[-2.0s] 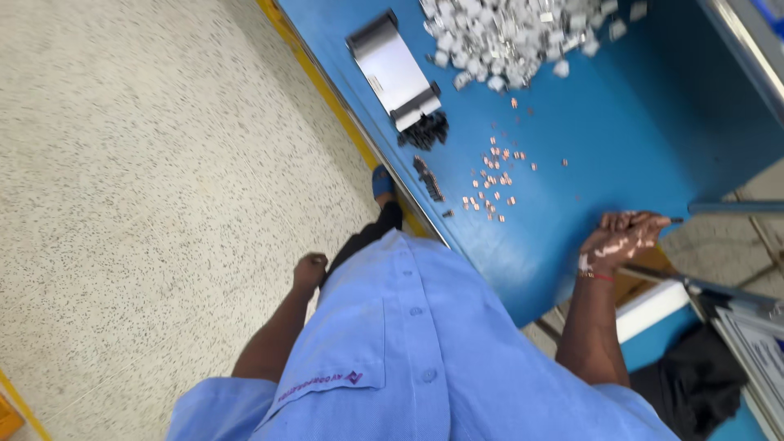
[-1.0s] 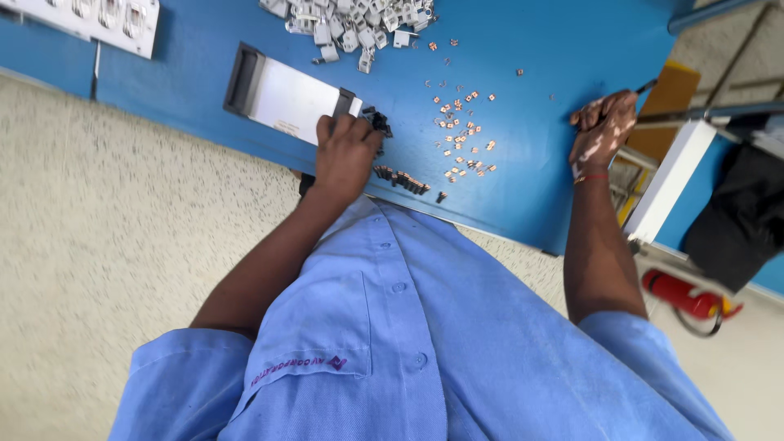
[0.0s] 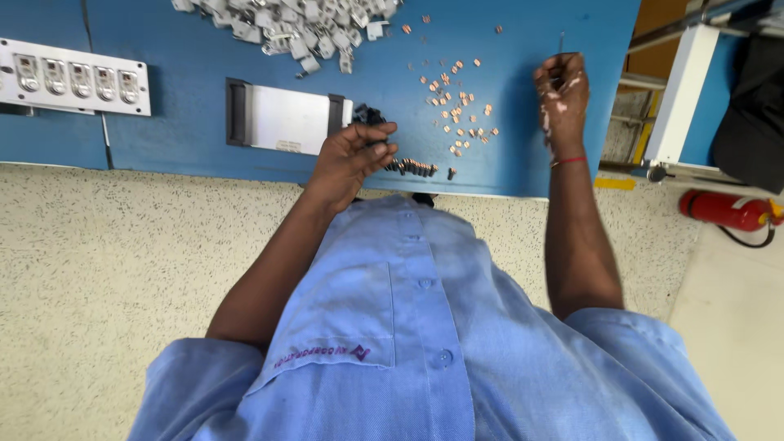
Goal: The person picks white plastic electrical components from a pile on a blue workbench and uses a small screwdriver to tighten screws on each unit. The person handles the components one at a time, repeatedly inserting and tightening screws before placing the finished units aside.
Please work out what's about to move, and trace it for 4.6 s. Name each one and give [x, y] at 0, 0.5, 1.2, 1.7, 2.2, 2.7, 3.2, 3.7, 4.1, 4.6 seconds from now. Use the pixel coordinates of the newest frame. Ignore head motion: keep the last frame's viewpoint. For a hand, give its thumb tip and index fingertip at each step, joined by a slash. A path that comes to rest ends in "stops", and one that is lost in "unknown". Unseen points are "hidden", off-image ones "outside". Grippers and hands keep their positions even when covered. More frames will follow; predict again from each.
black tweezers: [560, 61] [439, 135] [439, 163] [531, 142] [559, 153] [433, 133] [412, 147] [432, 136] [432, 142] [475, 130]
white plastic component: hidden hidden hidden hidden [347, 116] [396, 143] [391, 149] [399, 146] [398, 149] [398, 154]
small black pin: [387, 140] [402, 158] [405, 161] hidden hidden hidden hidden hidden hidden hidden
left hand: [381, 152]/[382, 142] [398, 159]/[401, 151] [396, 165]/[393, 159] [352, 123]/[330, 118] [355, 119]/[339, 111] [407, 152]/[407, 139] [410, 157]/[414, 143] [416, 155]/[419, 140] [415, 156]/[420, 141] [412, 164]/[416, 143]
right hand: [537, 69]/[545, 68] [421, 148]/[427, 146] [406, 167]/[414, 158] [511, 140]/[518, 141] [545, 144]/[550, 153] [417, 137]/[425, 127] [402, 148]/[404, 135] [416, 138]/[423, 135] [407, 148]/[420, 140] [460, 133]/[462, 121]

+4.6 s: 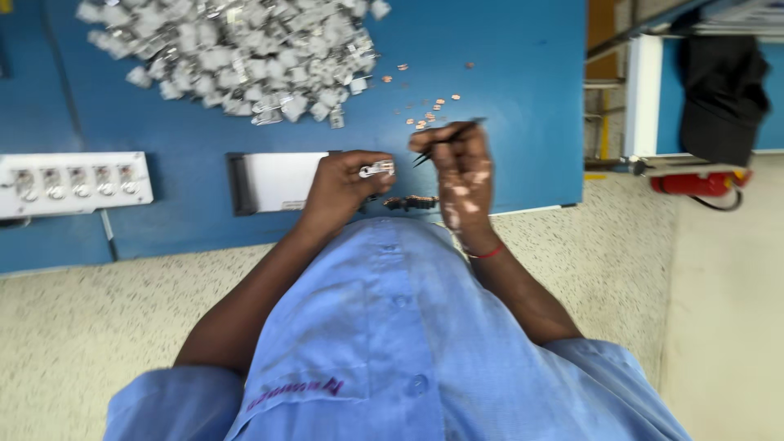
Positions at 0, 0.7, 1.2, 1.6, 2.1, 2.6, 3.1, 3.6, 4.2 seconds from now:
black tweezers: [446, 141] [441, 146] [489, 127] [458, 84] [453, 128] [424, 141] [390, 161] [391, 161] [392, 220]
white plastic component: [375, 169] [378, 167] [246, 124] [149, 130] stops
left hand: [388, 178]/[391, 159] [393, 178]/[397, 159] [259, 130]/[254, 117] [309, 125]/[299, 110] [359, 170]/[370, 163] [375, 150]/[377, 142] [364, 163]/[359, 151] [367, 167]/[359, 160] [332, 126]/[336, 120]
right hand: [432, 145]/[433, 134] [432, 156]/[434, 147] [476, 129]/[478, 124] [453, 101]/[464, 90] [439, 137]/[446, 138] [411, 151]/[418, 143] [376, 169]/[383, 162] [376, 170]/[381, 162] [378, 234]/[375, 227]

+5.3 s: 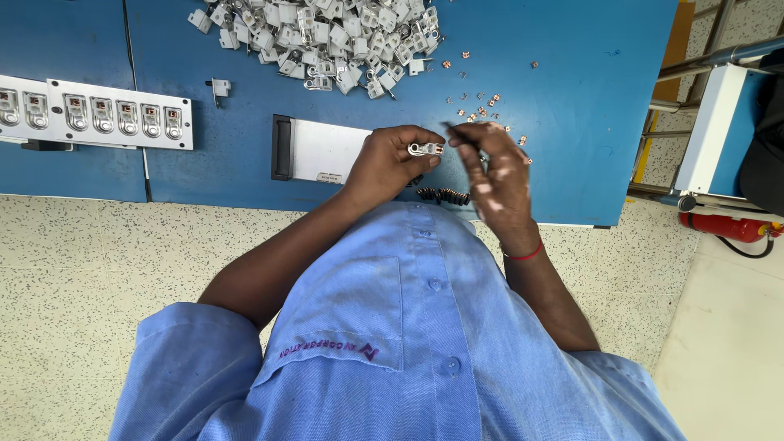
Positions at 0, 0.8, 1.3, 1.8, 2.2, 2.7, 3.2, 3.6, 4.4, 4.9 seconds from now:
black tweezers: [463, 138] [499, 150] [522, 113] [474, 77] [480, 216] [458, 199] [439, 170] [435, 216] [469, 161] [446, 157]
white plastic component: [425, 149] [429, 149] [351, 106] [188, 36] stops
white plastic component: hidden hidden hidden hidden hidden hidden hidden hidden [384, 104] [415, 151]
small black pin: hidden hidden hidden hidden hidden hidden [423, 167] [432, 166] [448, 164] hidden
left hand: [435, 162]/[441, 144] [438, 159]/[443, 142] [350, 118]/[355, 106] [377, 113]/[382, 102] [410, 144]/[420, 130] [416, 165]/[422, 153] [422, 176]/[417, 167] [365, 100]/[374, 92] [393, 111]/[382, 101] [429, 163]/[428, 149]
right hand: [459, 145]/[456, 135] [484, 151]/[490, 148] [502, 115]/[501, 109] [479, 93]/[481, 86] [457, 222]/[451, 212] [435, 205]/[435, 197] [433, 171]/[444, 151] [422, 219]/[417, 211] [452, 165]/[455, 158] [433, 160]/[437, 145]

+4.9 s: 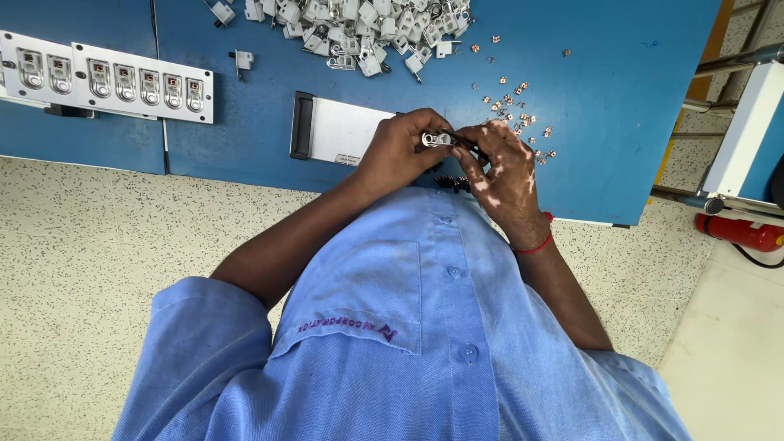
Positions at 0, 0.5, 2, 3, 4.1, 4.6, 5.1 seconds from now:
black tweezers: [468, 146] [481, 125] [523, 142] [541, 134] [477, 19] [476, 30] [464, 45]
pile of white plastic components: [365, 27] [365, 27] [365, 27] [365, 27] [385, 19] outside outside
white plastic component: [243, 61] [243, 61] [233, 55] hidden [136, 40] stops
white plastic component: [436, 140] [440, 139] hidden hidden [88, 8] stops
left hand: [449, 152]/[449, 138] [449, 153]/[451, 138] [240, 60]/[226, 38] [175, 13]/[164, 11] unknown
right hand: [454, 149]/[459, 133] [473, 136]/[471, 128] [522, 145]/[524, 138] [539, 129]/[543, 128] [471, 23]/[486, 4] [483, 33]/[477, 17] [505, 79]/[494, 61]

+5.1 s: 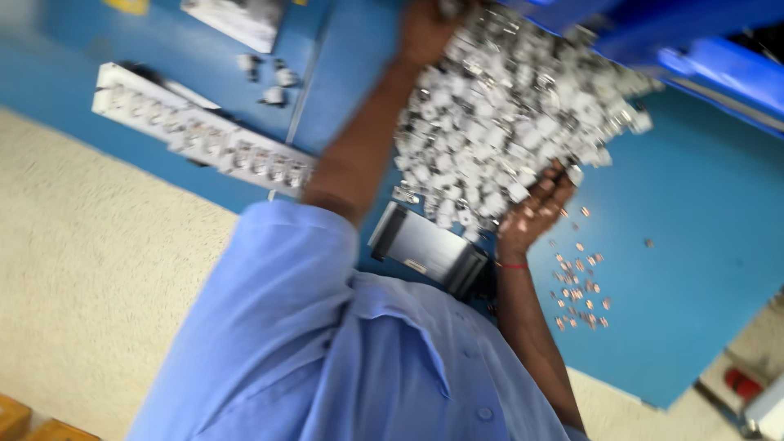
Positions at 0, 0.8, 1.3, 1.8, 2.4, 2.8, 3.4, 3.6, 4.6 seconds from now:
black tweezers: [531, 152] [508, 173] [618, 194] [570, 189] [568, 312] [516, 333] [458, 352] [488, 338] [504, 303]
pile of white plastic components: [502, 116] [462, 151] [454, 167] [438, 209] stops
white plastic component: hidden hidden hidden hidden hidden hidden hidden [461, 245] [473, 269]
left hand: [481, 12]/outside [407, 116]/[408, 79] [382, 141]/[378, 110] [495, 244]/[497, 236] [516, 281]/[518, 273] [486, 297]/[490, 293] [438, 230]/[448, 231] [461, 257]/[464, 242] [468, 280]/[477, 264]
right hand: [568, 190]/[560, 168] [510, 185]/[521, 160] [597, 191]/[596, 191] [565, 194]/[573, 194] [550, 301]/[554, 301] [491, 320]/[500, 314] [443, 362]/[445, 354] [459, 342]/[465, 332] [494, 299]/[495, 291]

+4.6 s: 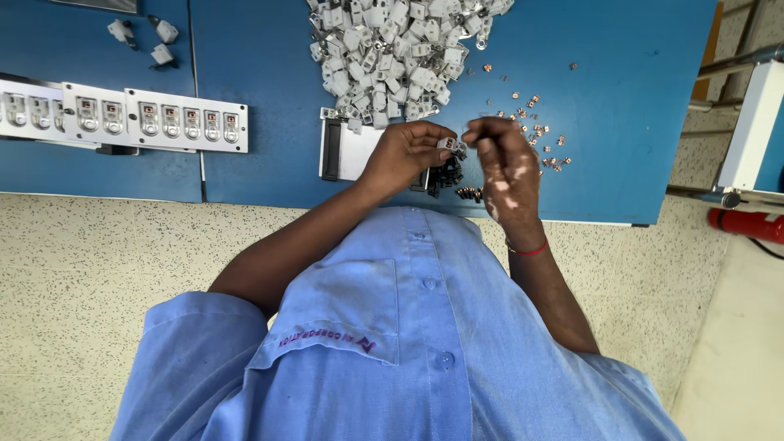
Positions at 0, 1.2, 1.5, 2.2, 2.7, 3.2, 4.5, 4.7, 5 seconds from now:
black tweezers: [490, 137] [545, 99] [498, 83] [510, 136] [472, 145] [481, 156] [527, 122] [517, 127] [524, 131]
white plastic component: [450, 146] [312, 72] [221, 40] stops
left hand: [447, 156]/[453, 139] [312, 83]/[313, 64] [406, 102]/[411, 86] [467, 140]/[479, 125] [440, 153]/[440, 144] [410, 134]/[415, 119] [455, 148]/[459, 133] stops
right hand: [480, 135]/[479, 128] [530, 102]/[532, 97] [503, 93]/[506, 85] [488, 136]/[493, 131] [449, 149]/[456, 138] [457, 164]/[459, 167] [522, 125]/[523, 117] [509, 129]/[512, 122] [514, 132]/[517, 126]

